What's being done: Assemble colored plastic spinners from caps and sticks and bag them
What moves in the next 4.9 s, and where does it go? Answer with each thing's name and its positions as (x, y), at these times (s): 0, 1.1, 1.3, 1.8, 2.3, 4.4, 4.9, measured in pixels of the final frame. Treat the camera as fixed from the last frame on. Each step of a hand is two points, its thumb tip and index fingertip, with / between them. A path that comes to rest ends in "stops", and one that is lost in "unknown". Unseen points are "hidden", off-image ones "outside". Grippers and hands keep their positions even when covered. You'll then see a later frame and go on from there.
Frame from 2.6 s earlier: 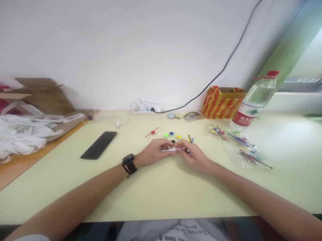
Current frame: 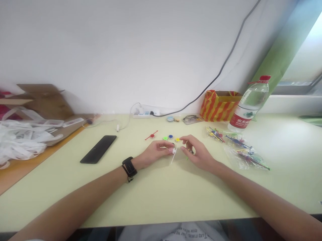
white plastic cap: (174, 151) (151, 125) (148, 125) (142, 127) hidden (151, 140) (151, 140)
white plastic stick: (174, 154) (149, 126) (141, 123) (141, 128) hidden (151, 137) (151, 137)
left hand: (173, 151)/(175, 148) (149, 126)/(149, 124) (141, 121)/(140, 120) (139, 125)/(141, 126) (155, 136)/(155, 137) unknown
right hand: (183, 149)/(180, 141) (182, 153)/(192, 159) (182, 154)/(193, 159) (181, 156)/(192, 162) (181, 156)/(191, 163) unknown

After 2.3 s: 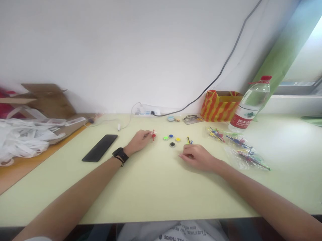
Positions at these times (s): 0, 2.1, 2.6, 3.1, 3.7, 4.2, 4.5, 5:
green plastic cap: (166, 138) (166, 138) (166, 138) (166, 138) (165, 140) (167, 146) (165, 144) (169, 145)
green plastic stick: hidden (187, 150) (187, 150) (187, 150) (187, 150) (187, 151) (184, 150) (181, 143)

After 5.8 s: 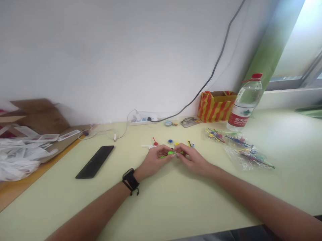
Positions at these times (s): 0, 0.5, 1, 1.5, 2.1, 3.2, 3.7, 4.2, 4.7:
green plastic cap: (171, 153) (172, 156) (173, 157) (174, 154) (173, 150) (160, 139) (159, 139) (158, 137) (151, 133)
green plastic stick: (170, 155) (172, 158) (173, 159) (171, 159) (174, 156) (159, 142) (158, 141) (157, 139) (147, 136)
black plastic stick: (190, 144) (190, 144) (190, 144) (190, 144) (190, 144) (190, 144) (193, 151) (192, 140) (194, 136)
blue plastic stick: (193, 146) (193, 146) (193, 146) (193, 146) (193, 146) (193, 146) (193, 146) (199, 151) (199, 159)
left hand: (175, 157)/(175, 154) (176, 160)/(176, 157) (176, 162)/(176, 159) (173, 157)/(173, 154) (172, 154)/(172, 150) (157, 140)/(158, 137) (157, 139)/(157, 137) (156, 139)/(157, 137) (143, 132)/(148, 132)
right hand: (178, 155)/(174, 155) (179, 157)/(176, 157) (179, 160)/(176, 159) (179, 153)/(177, 150) (179, 153)/(178, 141) (193, 145)/(193, 147) (192, 149)/(196, 149) (194, 139)/(195, 141) (196, 134)/(197, 136)

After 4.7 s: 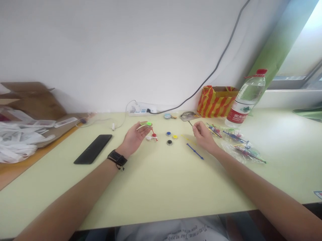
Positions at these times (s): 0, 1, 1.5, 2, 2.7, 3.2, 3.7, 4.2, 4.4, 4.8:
green plastic cap: (149, 124) (150, 133) (150, 138) stops
green plastic stick: (144, 126) (148, 134) (150, 139) (149, 139) (146, 139) stops
black plastic cap: (169, 141) (169, 141) (169, 141) (171, 144) (173, 155) (170, 152) (172, 150) stops
black plastic stick: (192, 126) (183, 135) (180, 138) (176, 145) (180, 137) (170, 148) (168, 151) (170, 150) (171, 152) (170, 153)
left hand: (141, 122)/(146, 123) (155, 140)/(154, 131) (160, 145)/(161, 136) (162, 146)/(163, 137) (176, 161)/(180, 158) (175, 157)/(175, 152) (176, 156)/(181, 151) (174, 155)/(177, 151) (172, 157)/(175, 154) (174, 154)/(174, 151)
right hand: (194, 127)/(195, 129) (187, 137)/(183, 137) (184, 142)/(179, 140) (176, 151)/(170, 144) (184, 139)/(183, 141) (177, 150)/(173, 147) (177, 154)/(173, 149) (177, 150)/(175, 148) (177, 151)/(175, 149) (177, 146)/(175, 145)

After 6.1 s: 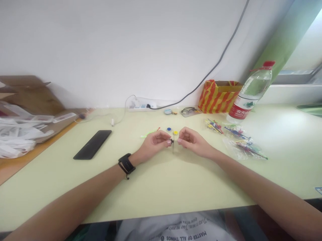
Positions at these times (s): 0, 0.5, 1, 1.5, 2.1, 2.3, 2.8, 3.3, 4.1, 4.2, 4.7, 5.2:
black plastic cap: (172, 141) (173, 140) (172, 137) (173, 139) (173, 140) (172, 139) (170, 137) (173, 142) (170, 137) (170, 137) (170, 137) (168, 133)
black plastic stick: (173, 143) (174, 142) (174, 140) (174, 141) (174, 141) (173, 139) (171, 138) (175, 144) (172, 139) (171, 139) (170, 137) (168, 135)
left hand: (172, 143)/(171, 140) (172, 142)/(173, 138) (171, 139)/(171, 137) (173, 141)/(172, 139) (173, 141)/(172, 139) (172, 140)/(172, 138) (170, 138)/(170, 136) (174, 143)/(173, 142) (170, 138)/(170, 137) (169, 138)/(170, 136) (169, 137)/(170, 135) (167, 133)/(169, 134)
right hand: (177, 141)/(181, 141) (178, 140)/(176, 134) (183, 133)/(190, 150) (177, 141)/(181, 140) (177, 142)/(176, 136) (179, 140)/(180, 122) (182, 131)/(188, 143) (176, 144)/(178, 142) (182, 134)/(191, 144) (183, 134)/(190, 140) (194, 146)/(196, 146) (196, 147)/(195, 146)

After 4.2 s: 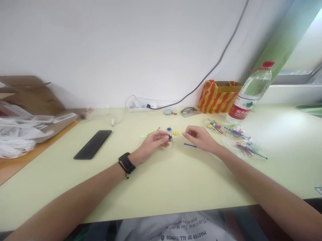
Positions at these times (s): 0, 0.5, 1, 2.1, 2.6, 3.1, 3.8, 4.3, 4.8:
black plastic cap: (170, 137) (170, 136) (168, 133) (162, 127) (169, 136) (168, 141) (163, 132) stops
black plastic stick: (171, 139) (170, 137) (168, 135) (162, 128) (168, 137) (168, 141) (163, 131) stops
blue plastic stick: (191, 145) (191, 145) (191, 146) (177, 129) (177, 131) (178, 132) (183, 142) (181, 140) (173, 139)
blue plastic cap: (169, 129) (169, 129) (169, 129) (169, 129) (169, 129) (169, 129) (173, 147) (171, 147) (170, 142)
left hand: (169, 137)/(170, 136) (169, 137)/(170, 135) (166, 133)/(169, 134) (160, 128)/(163, 132) (167, 136)/(168, 135) (165, 141)/(172, 140) (172, 151)/(175, 141) (173, 151)/(175, 148) (174, 147)/(175, 142)
right hand: (183, 134)/(190, 140) (194, 146)/(196, 146) (196, 147)/(195, 146) (188, 137)/(178, 135) (181, 140)/(174, 134) (182, 140)/(175, 134) (187, 143)/(188, 146) (184, 140)/(183, 144) (180, 140)/(173, 140)

